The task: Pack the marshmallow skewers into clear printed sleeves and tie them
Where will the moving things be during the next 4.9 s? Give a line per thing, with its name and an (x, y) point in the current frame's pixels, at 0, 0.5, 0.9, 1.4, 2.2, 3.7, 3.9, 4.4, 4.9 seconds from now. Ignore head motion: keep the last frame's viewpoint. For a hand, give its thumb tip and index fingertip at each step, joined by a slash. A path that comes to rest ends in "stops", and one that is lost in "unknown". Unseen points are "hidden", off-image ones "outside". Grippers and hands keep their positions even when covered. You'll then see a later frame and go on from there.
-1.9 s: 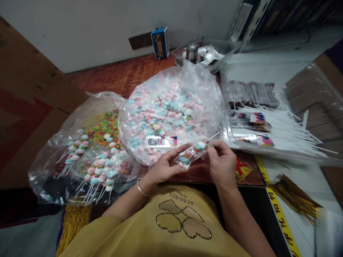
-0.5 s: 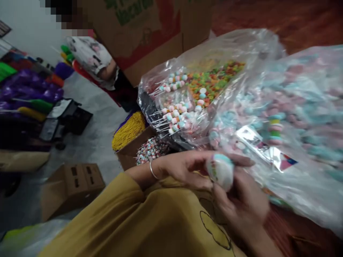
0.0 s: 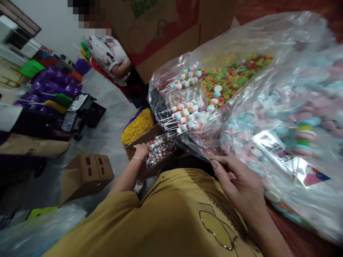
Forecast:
pastel marshmallow skewer: (304, 138) (304, 138) (304, 138) (304, 138) (304, 138) (294, 143) (279, 141) (293, 139) (299, 143)
small white marshmallow: hidden hidden hidden hidden hidden (216, 89) (221, 83) (311, 102) (322, 111)
left hand: (161, 151)/(157, 146) (230, 195)/(231, 191) (288, 194)/(287, 196) (276, 222)/(273, 223) (284, 166)/(295, 168) (216, 89)/(217, 88) (224, 85)/(223, 86) (293, 110)/(309, 107) (294, 121)/(316, 117)
right hand: (213, 164)/(210, 163) (245, 180)/(237, 183) outside outside (304, 172)/(301, 173) (292, 175)/(291, 174) (282, 171)/(280, 169) (281, 177)/(280, 174) (283, 182)/(281, 179)

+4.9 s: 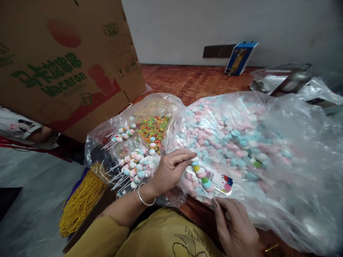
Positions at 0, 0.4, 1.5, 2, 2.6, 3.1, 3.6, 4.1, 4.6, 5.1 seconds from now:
pastel marshmallow skewer: (202, 176) (199, 175) (207, 180) (208, 183) (218, 156) stops
clear printed sleeve: (217, 180) (217, 180) (217, 180) (217, 180) (217, 180) (211, 174) (219, 174) (239, 188) (235, 186) (233, 184)
small white marshmallow: (195, 158) (197, 158) (204, 164) (206, 168) (209, 143) (209, 148) stops
left hand: (192, 161)/(198, 157) (194, 156)/(194, 155) (201, 152)/(207, 159) (199, 157)/(208, 168) (194, 146)/(204, 147) (193, 155)/(200, 151) (228, 198)/(231, 202) (239, 183)/(234, 180) (240, 186)/(224, 189) (226, 172)/(213, 175)
right hand: (214, 204)/(213, 201) (204, 207)/(201, 205) (206, 208)/(206, 200) (207, 211)/(206, 200) (225, 177)/(220, 177) (218, 178)/(220, 173) (233, 177)/(229, 169) (243, 195)/(242, 187) (247, 200)/(237, 213) (246, 209)/(261, 203)

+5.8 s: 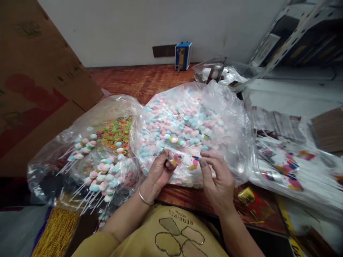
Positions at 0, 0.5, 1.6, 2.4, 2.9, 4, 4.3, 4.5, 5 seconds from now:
pastel marshmallow skewer: (175, 140) (180, 140) (185, 161) (184, 161) (184, 169) (185, 161) (186, 160) (184, 162) (187, 160)
clear printed sleeve: (182, 158) (152, 153) (151, 151) (153, 149) (158, 157) (173, 146) (176, 145) (171, 144) (180, 149)
left hand: (170, 147)/(167, 157) (151, 140)/(150, 153) (157, 141)/(154, 148) (159, 140)/(158, 143) (166, 142)/(163, 144) (188, 148)/(186, 157) (175, 139)/(180, 138) (176, 135)/(177, 136) (188, 144)/(189, 154)
right hand: (200, 162)/(196, 160) (204, 153)/(199, 150) (219, 184)/(215, 179) (211, 191)/(207, 185) (204, 194)/(201, 189) (196, 184)/(194, 183) (199, 185)/(196, 181) (195, 186)/(192, 183) (195, 181)/(193, 184)

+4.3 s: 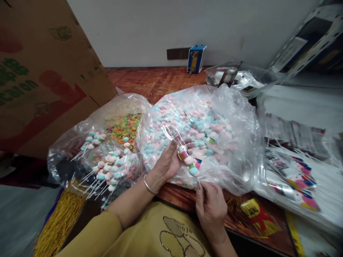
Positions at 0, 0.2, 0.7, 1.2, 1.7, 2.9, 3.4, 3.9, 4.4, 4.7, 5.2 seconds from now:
clear printed sleeve: (177, 141) (174, 141) (180, 145) (179, 145) (184, 146) (183, 146) (186, 148) (186, 151) (192, 147) (189, 149) (190, 152)
left hand: (179, 138)/(184, 138) (181, 134)/(182, 136) (192, 144)/(192, 155) (186, 136)/(188, 142) (192, 141)/(194, 149) (191, 142)/(192, 150) (195, 144)/(195, 154) (194, 140)/(193, 142) (197, 146)/(201, 152) (195, 140)/(194, 141) (192, 138)/(196, 145)
right hand: (199, 187)/(196, 182) (195, 188)/(193, 184) (196, 183)/(193, 186) (194, 185)/(190, 184) (197, 181)/(193, 184) (196, 181)/(190, 188) (196, 180)/(194, 181) (198, 180)/(197, 174) (198, 177)/(192, 185) (200, 180)/(197, 176) (198, 178)/(191, 181)

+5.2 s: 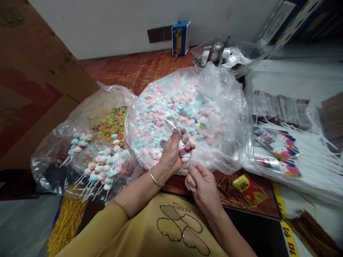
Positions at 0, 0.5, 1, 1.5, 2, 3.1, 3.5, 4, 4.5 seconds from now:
pastel marshmallow skewer: (183, 148) (180, 147) (183, 147) (181, 148) (186, 146) (194, 139) (189, 139) (194, 139) (185, 138)
clear printed sleeve: (178, 140) (175, 141) (180, 142) (178, 144) (184, 142) (194, 137) (189, 138) (194, 138) (185, 138)
left hand: (178, 125)/(184, 132) (176, 122)/(177, 127) (186, 128)/(183, 137) (177, 126)/(179, 128) (191, 134)/(191, 139) (195, 156)/(189, 144) (192, 157)/(194, 151) (194, 160)/(196, 156) (195, 163)/(198, 166)
right hand: (189, 165)/(183, 168) (191, 165)/(184, 170) (186, 167)/(183, 165) (192, 166)/(188, 174) (193, 165)/(190, 174) (198, 166)/(192, 161) (195, 166)/(190, 167) (198, 166)/(192, 167) (199, 164)/(195, 173)

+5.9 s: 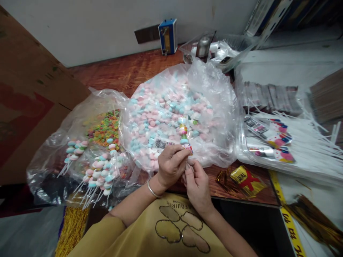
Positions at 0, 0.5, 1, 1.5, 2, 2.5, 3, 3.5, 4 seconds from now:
pastel marshmallow skewer: (184, 133) (190, 134) (184, 135) (182, 135) (178, 137) (184, 141) (188, 145) (176, 140) (182, 142)
clear printed sleeve: (184, 133) (190, 134) (184, 135) (182, 135) (178, 137) (184, 141) (188, 145) (176, 140) (182, 142)
left hand: (185, 154)/(191, 152) (190, 161)/(197, 160) (193, 153)/(193, 151) (189, 154)/(201, 154) (196, 154)/(198, 153) (194, 160)/(202, 156) (198, 168)/(193, 167) (184, 157)/(183, 160) (187, 158)/(183, 161)
right hand: (186, 165)/(183, 168) (192, 165)/(188, 161) (190, 168)/(187, 157) (190, 168)/(186, 163) (191, 163)/(187, 158) (194, 159)/(189, 163) (194, 174)/(191, 184) (224, 185)/(220, 184) (230, 181)/(225, 182)

